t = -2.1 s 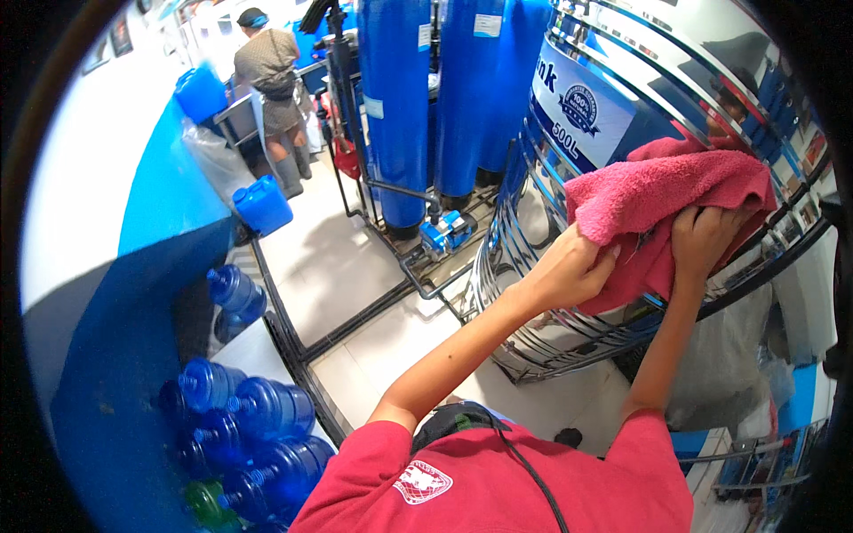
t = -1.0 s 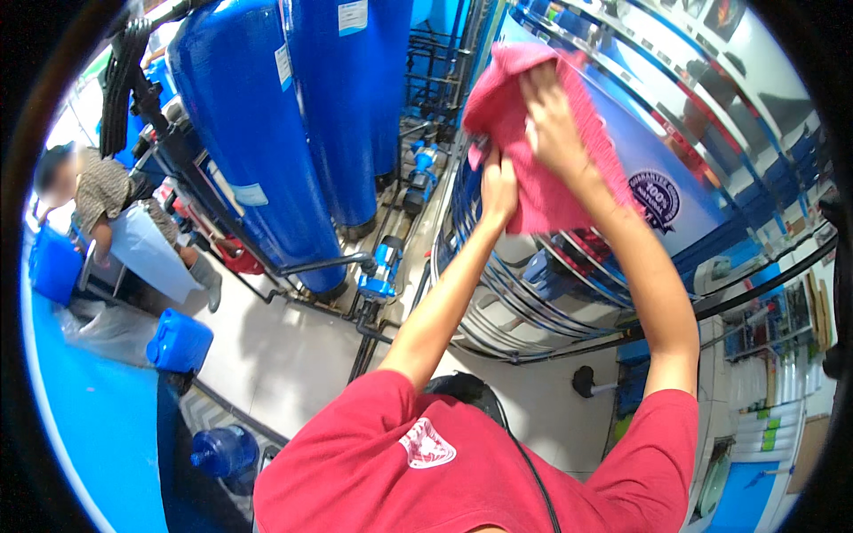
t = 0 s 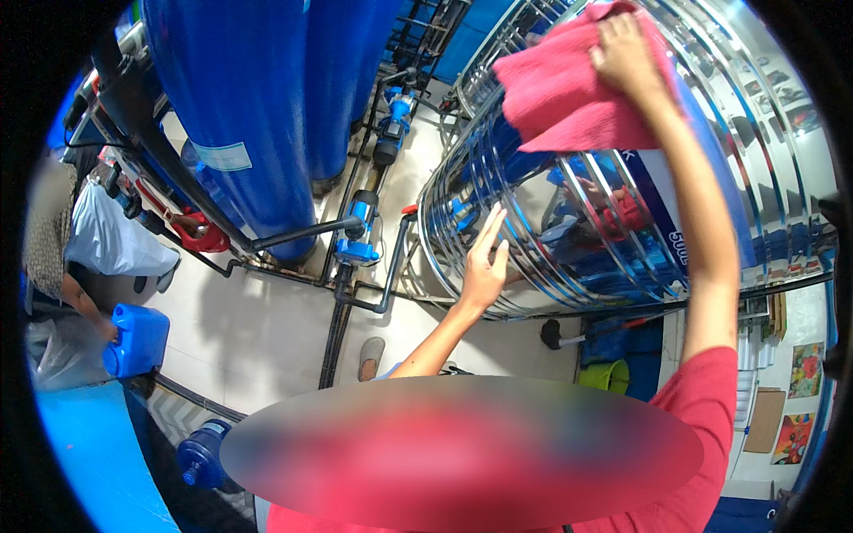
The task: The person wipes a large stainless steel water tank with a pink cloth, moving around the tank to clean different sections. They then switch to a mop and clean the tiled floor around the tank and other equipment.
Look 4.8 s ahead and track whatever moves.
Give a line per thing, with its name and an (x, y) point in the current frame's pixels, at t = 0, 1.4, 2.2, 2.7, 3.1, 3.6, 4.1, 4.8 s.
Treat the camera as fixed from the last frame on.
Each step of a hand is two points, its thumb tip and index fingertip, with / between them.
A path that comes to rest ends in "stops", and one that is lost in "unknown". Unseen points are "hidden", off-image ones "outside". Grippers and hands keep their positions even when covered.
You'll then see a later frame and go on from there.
pink cloth: (580, 87) (619, 78) hidden (777, 102) (695, 182) (791, 202) (806, 208) (767, 148)
left hand: (504, 246)/(503, 211) (599, 139)/(574, 99) unknown
right hand: (597, 49)/(606, 27) (642, 64)/(654, 34) unknown

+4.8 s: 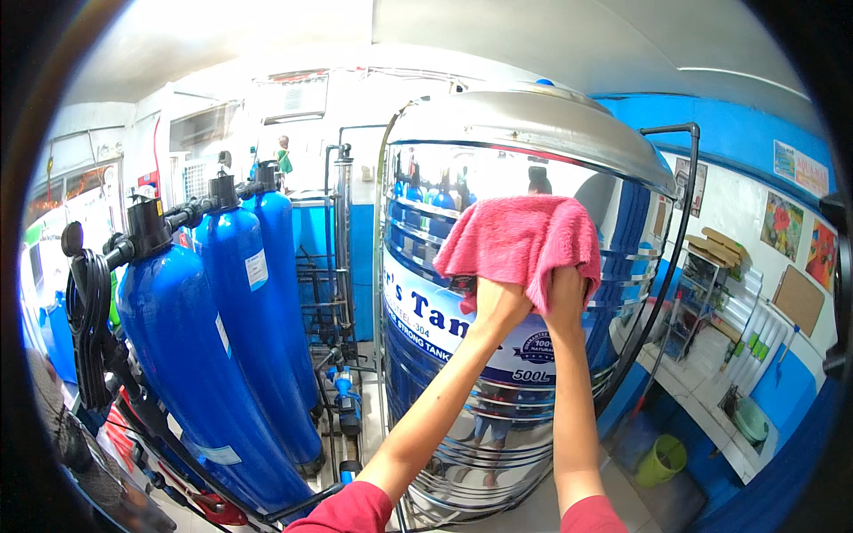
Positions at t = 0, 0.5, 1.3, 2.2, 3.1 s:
pink cloth: (520, 243) (530, 279) (575, 266) (589, 192) (538, 339)
left hand: (546, 270)/(535, 240) (537, 304)/(526, 272) (574, 292)/(565, 263) (585, 222)/(570, 213) (532, 359)/(520, 333)
right hand: (539, 258)/(555, 231) (532, 300)/(563, 270) (570, 281)/(593, 252) (588, 210)/(593, 203) (540, 346)/(551, 319)

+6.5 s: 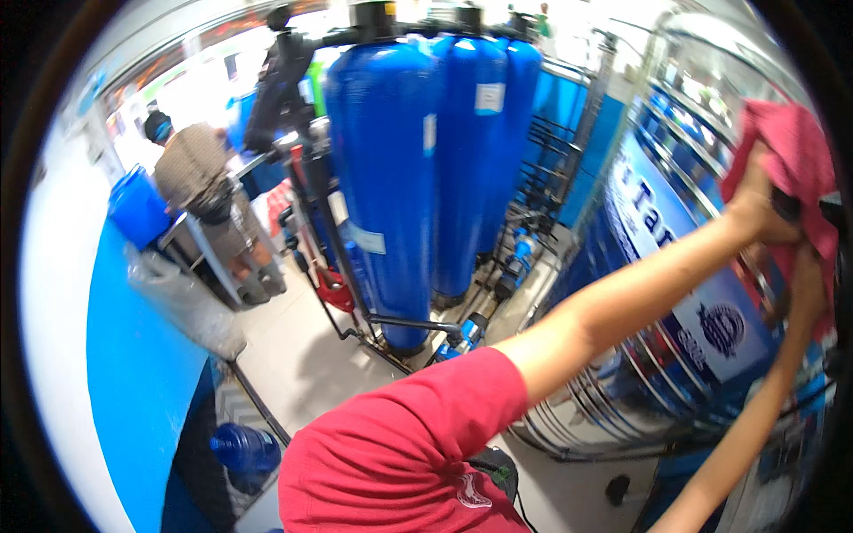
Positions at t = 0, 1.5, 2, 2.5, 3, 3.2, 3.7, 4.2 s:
pink cloth: (793, 167) (731, 367) (657, 377) (627, 405) (705, 367) (680, 371) (724, 331) (814, 210)
left hand: (797, 243)/(800, 205) (710, 381)/(727, 359) (634, 391)/(643, 372) (606, 411)/(619, 391) (681, 415)/(691, 395) (659, 408)/(668, 392) (684, 353)/(689, 347) unknown
right hand: (801, 231)/(832, 214) (719, 376)/(751, 372) (645, 395)/(673, 377) (618, 428)/(635, 408) (692, 368)/(714, 350) (669, 380)/(691, 362) (720, 372)/(744, 361) unknown

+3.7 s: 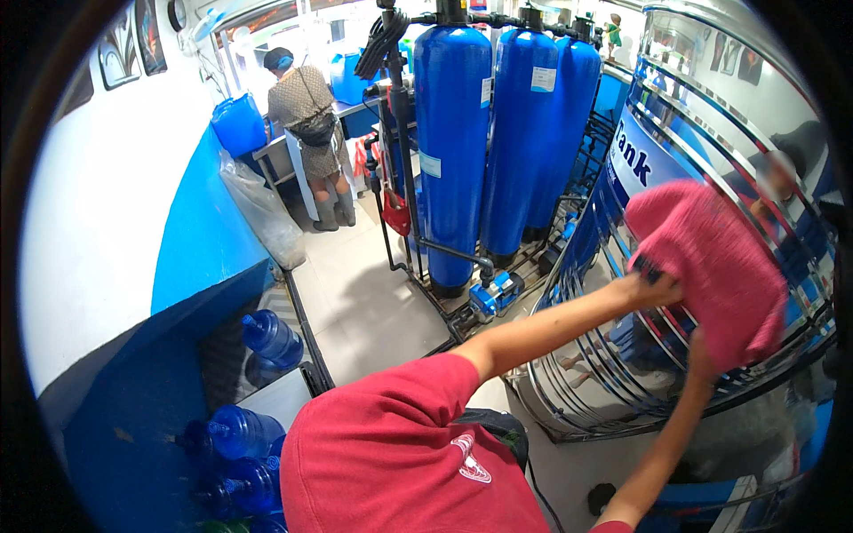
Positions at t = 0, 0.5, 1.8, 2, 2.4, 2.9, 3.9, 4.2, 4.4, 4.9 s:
pink cloth: (709, 266) (765, 120) (643, 264) (661, 306) (762, 210) (679, 297) (731, 266) (751, 277) (724, 249) (696, 178)
left hand: (668, 280)/(673, 274) (785, 147)/(787, 115) (649, 309)/(664, 281) (655, 341)/(674, 314) (738, 235)/(750, 217) (654, 308)/(680, 283) (704, 302)/(722, 275) (718, 285)/(733, 246) (694, 256)/(704, 210) (682, 195)/(682, 155)

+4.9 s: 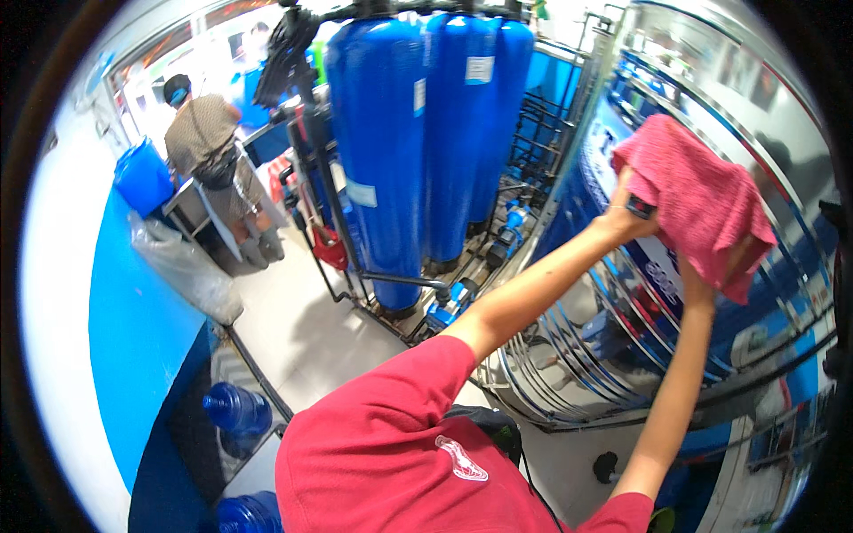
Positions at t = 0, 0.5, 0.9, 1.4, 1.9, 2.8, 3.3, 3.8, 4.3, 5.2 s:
pink cloth: (696, 197) (753, 156) (740, 185) (671, 262) (552, 326) (456, 281) (408, 245) (420, 210) (375, 237) (295, 239)
left hand: (675, 211)/(675, 167) (746, 180)/(754, 140) (730, 211)/(736, 181) (639, 290)/(649, 266) (485, 384)/(495, 366) (321, 346)/(332, 342) (294, 302)/(307, 300) (275, 268)/(287, 269) (272, 259)/(288, 266) (254, 230)/(278, 224)
right hand: (680, 218)/(727, 197) (769, 200)/(802, 187) (734, 221)/(764, 203) (647, 288)/(666, 263) (545, 349)/(560, 322) (451, 285)/(468, 260) (400, 241)/(416, 218) (409, 203)/(425, 185) (371, 215)/(389, 220) (319, 258)/(335, 255)

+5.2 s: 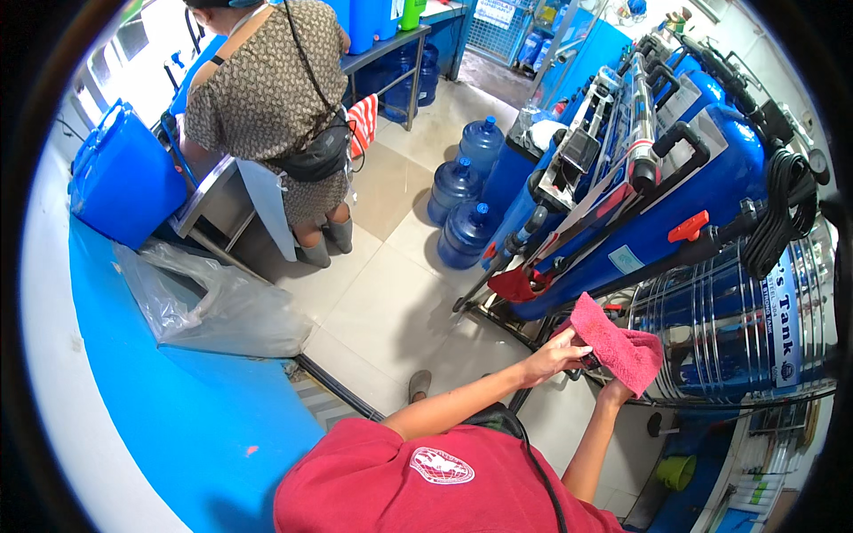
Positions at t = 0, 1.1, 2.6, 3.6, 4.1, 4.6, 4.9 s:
pink cloth: (617, 344) (584, 345) (562, 358) (546, 358) (552, 360) (547, 360) (566, 365)
left hand: (588, 348)/(596, 325) (604, 407)/(622, 362) (543, 381)/(549, 375) (525, 367)/(529, 370) (521, 364)/(525, 369) (519, 371)/(522, 378) (533, 364)/(537, 366)
right hand: (633, 359)/(634, 348) (551, 344)/(559, 326) (562, 352)/(563, 336) (530, 351)/(532, 342) (535, 349)/(543, 344) (538, 348)/(540, 345) (558, 345)/(560, 334)

